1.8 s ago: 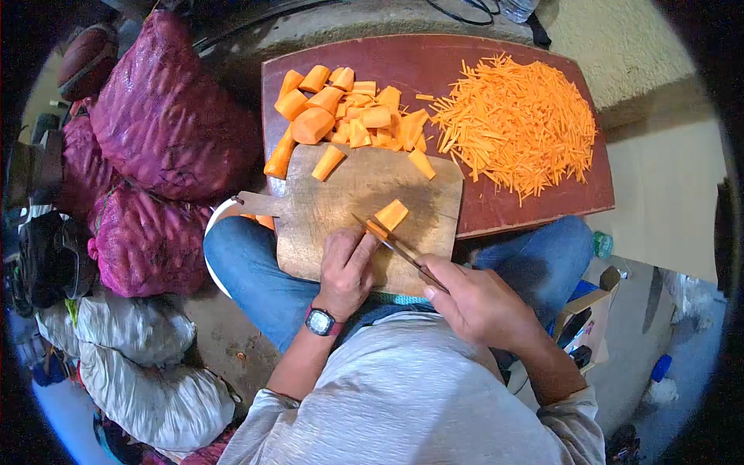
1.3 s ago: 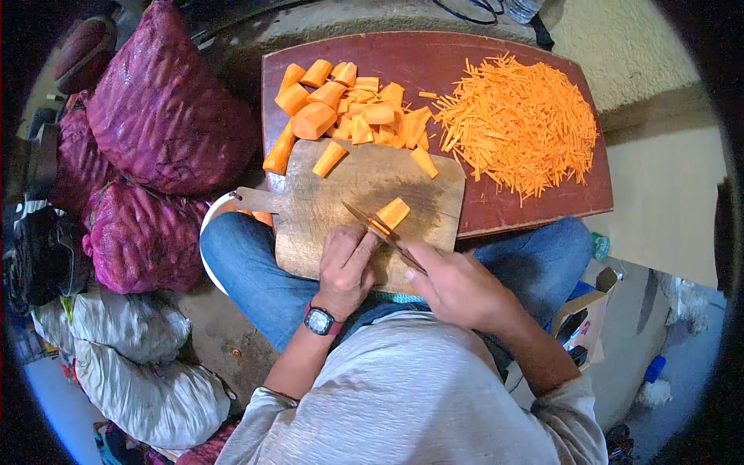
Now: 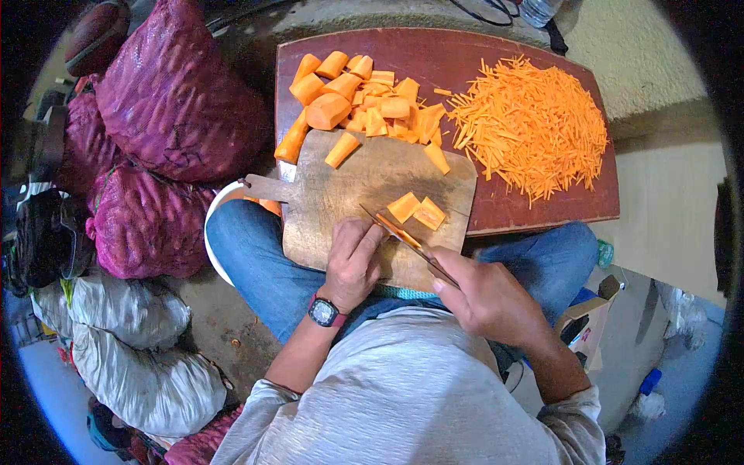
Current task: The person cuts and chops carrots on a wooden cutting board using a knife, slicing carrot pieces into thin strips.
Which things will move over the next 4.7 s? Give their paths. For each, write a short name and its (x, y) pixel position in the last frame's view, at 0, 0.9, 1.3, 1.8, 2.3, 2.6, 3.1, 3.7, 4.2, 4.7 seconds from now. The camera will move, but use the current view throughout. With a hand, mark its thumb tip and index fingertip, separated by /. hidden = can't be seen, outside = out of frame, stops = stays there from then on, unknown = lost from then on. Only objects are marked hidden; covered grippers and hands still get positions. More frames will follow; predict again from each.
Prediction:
cleaver knife with wooden handle: (409, 244) (384, 225) (405, 242) (408, 245) (394, 226) (408, 241) (389, 227) (398, 236) (390, 217) (398, 235)
right hand: (437, 287)/(435, 256) (406, 257)/(406, 237) (436, 279)/(428, 252) (440, 288)/(437, 257) (422, 266)/(416, 240) (438, 284)/(436, 253) (409, 259)/(406, 233) (427, 277)/(423, 247) (413, 252)/(414, 233) (423, 271)/(423, 246)

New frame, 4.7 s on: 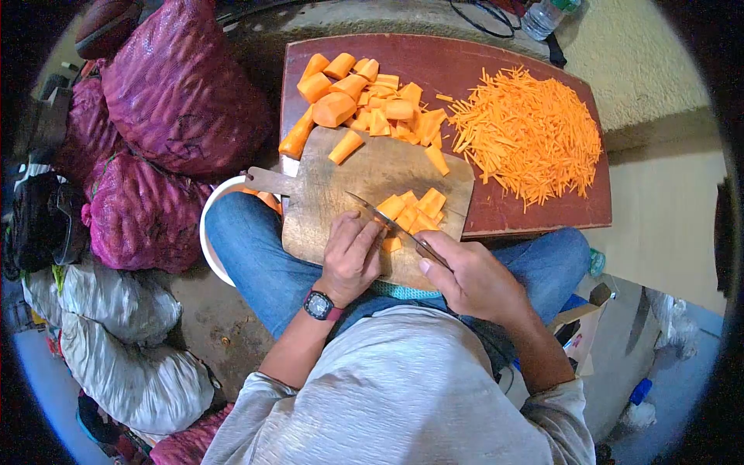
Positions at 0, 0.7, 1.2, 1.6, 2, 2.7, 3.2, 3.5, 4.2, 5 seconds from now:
cleaver knife with wooden handle: (399, 229) (398, 229) (398, 228) (398, 229) (395, 228) (476, 247) (453, 194) (469, 225) (439, 159) (428, 176)
tapered carrot slice: (437, 160) (437, 160) (437, 160) (437, 160) (437, 160) (437, 160) (437, 160) (437, 160) (429, 130) hidden
left hand: (380, 235)/(381, 225) (381, 236)/(381, 225) (381, 237)/(381, 228) (381, 237)/(381, 227) (383, 236)/(385, 225) (391, 239)/(386, 208) (405, 187)/(403, 157) (370, 151)/(383, 134) (338, 143)/(334, 129) (343, 159)/(343, 130)
right hand: (423, 265)/(422, 241) (424, 265)/(422, 241) (423, 264)/(422, 241) (421, 265)/(421, 243) (415, 259)/(416, 242) (485, 257)/(475, 257) (460, 208)/(453, 212) (479, 247)/(470, 226) (455, 175)/(452, 172) (454, 217)/(448, 184)

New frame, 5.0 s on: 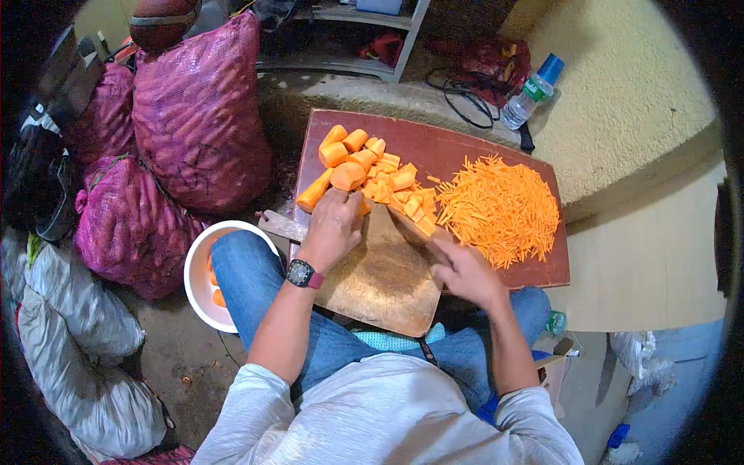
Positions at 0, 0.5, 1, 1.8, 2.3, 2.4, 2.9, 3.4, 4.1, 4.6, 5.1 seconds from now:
cleaver knife with wooden handle: (421, 238) (432, 279) (415, 287) (412, 287) (385, 272) (384, 267) (402, 279) (384, 269) (396, 277) (398, 259) (444, 303)
narrow tapered carrot piece: (360, 207) (370, 234) (373, 262) (368, 265) (370, 264) (369, 264) (366, 267) (367, 263) (366, 267) (371, 263) (390, 255)
left hand: (354, 218)/(359, 194) (374, 238)/(377, 225) (379, 271)/(382, 259) (360, 277)/(371, 261) (359, 281)/(372, 261) (358, 281)/(372, 261) (353, 289)/(368, 260) (353, 279)/(369, 261) (354, 284)/(367, 259) (363, 273)/(370, 259) (381, 265)/(386, 240)
right hand: (440, 271)/(435, 246) (437, 315)/(437, 290) (421, 312)/(418, 297) (435, 326)/(428, 296) (404, 309)/(400, 283) (398, 299)/(398, 277) (427, 319)/(420, 288) (401, 300)/(397, 277) (420, 312)/(412, 282) (419, 295)/(411, 273) (467, 322)/(454, 314)

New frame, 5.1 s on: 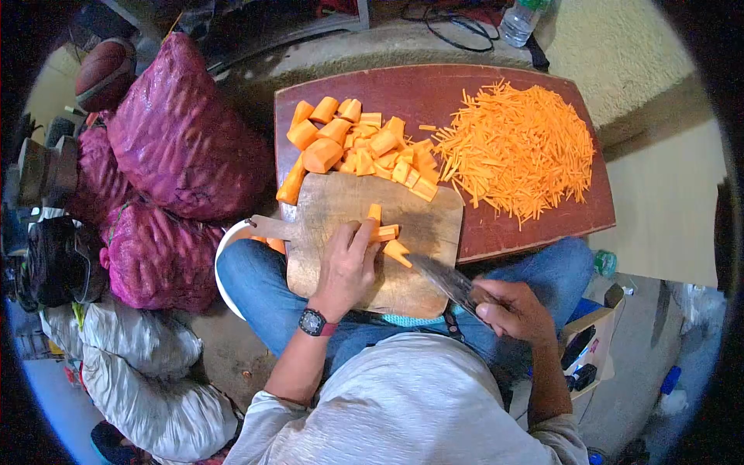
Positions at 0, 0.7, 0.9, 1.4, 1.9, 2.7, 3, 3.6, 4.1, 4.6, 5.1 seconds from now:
cleaver knife with wooden handle: (451, 285) (435, 206) (438, 225) (445, 241) (444, 243) (415, 284) (416, 284) (388, 251) (403, 273) (384, 249) (384, 258)
narrow tapered carrot piece: (385, 234) (369, 170) (376, 167) hidden hidden (371, 171) stops
short thick carrot chunk: (384, 142) (384, 142) (384, 142) (389, 141) (383, 170) (377, 253) stops
left hand: (374, 248)/(372, 221) (354, 183)/(361, 160) (360, 175)/(361, 154) (393, 152)/(389, 126) (377, 175)/(379, 150) (382, 273)/(376, 251) (380, 274)/(377, 249) (383, 272)/(379, 250) (374, 276)/(381, 254) stops
right hand: (478, 309)/(466, 295) (455, 238)/(442, 208) (456, 258)/(446, 229) (458, 248)/(455, 250) (454, 248)/(454, 251) (435, 321)/(434, 290) (437, 330)/(436, 296) (407, 284)/(408, 265) (425, 319)/(422, 286) (406, 287)/(410, 264) (408, 299)/(407, 272)

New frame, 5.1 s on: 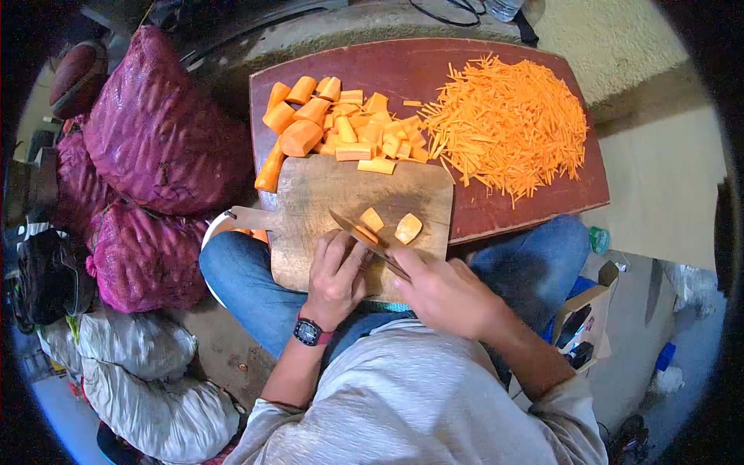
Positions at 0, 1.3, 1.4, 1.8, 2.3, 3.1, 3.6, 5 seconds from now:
cleaver knife with wooden handle: (372, 244) (379, 260) (377, 259) (356, 236) (371, 262) (372, 262) (359, 246) (410, 259)
short thick carrot chunk: (363, 236) (359, 243) (358, 242) (356, 238) (356, 245) (355, 245) (356, 245) (355, 262)
left hand: (358, 263)/(365, 241) (351, 274)/(357, 242) (350, 274)/(357, 242) (352, 273)/(359, 245) (349, 277)/(354, 244) (349, 275)/(351, 245) (351, 275)/(351, 250) (360, 263)/(353, 236)
right hand: (399, 288)/(397, 258) (408, 299)/(409, 274) (406, 301)/(407, 277) (380, 271)/(386, 251) (398, 304)/(397, 277) (397, 301)/(401, 275) (385, 281)/(389, 259) (425, 293)/(424, 269)

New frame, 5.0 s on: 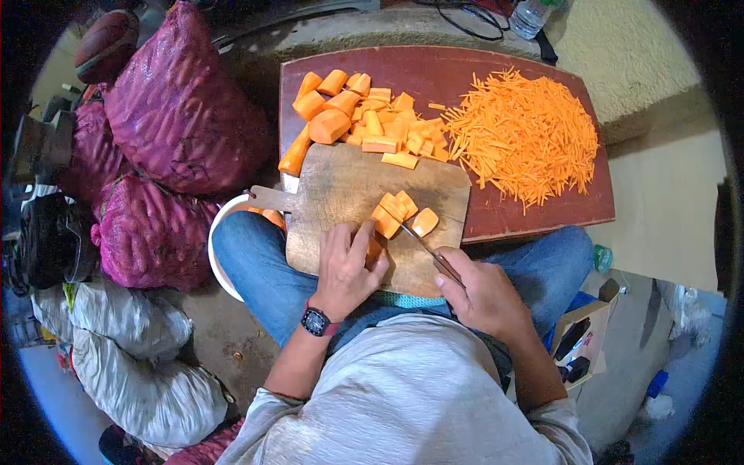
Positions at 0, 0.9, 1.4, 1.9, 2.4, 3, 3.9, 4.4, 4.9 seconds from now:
cleaver knife with wooden handle: (428, 249) (406, 262) (416, 266) (422, 258) (444, 251) (438, 254) (438, 208) (426, 142) (434, 178)
short thick carrot chunk: (373, 249) (363, 241) (364, 231) (363, 236) (372, 228) (368, 228) (400, 170) (377, 126) (365, 113)
left hand: (377, 251)/(374, 222) (368, 257)/(359, 228) (367, 238)/(360, 221) (367, 238)/(356, 219) (381, 238)/(374, 212) (378, 241)/(371, 207) (397, 195)/(401, 158) (377, 151)/(376, 96) (367, 154)/(369, 126)
right hand: (440, 282)/(440, 259) (430, 301)/(432, 284) (433, 301)/(433, 286) (433, 294)/(431, 274) (454, 284)/(452, 261) (448, 285)/(447, 262) (451, 213)/(447, 223) (429, 153)/(420, 143) (443, 215)/(444, 191)

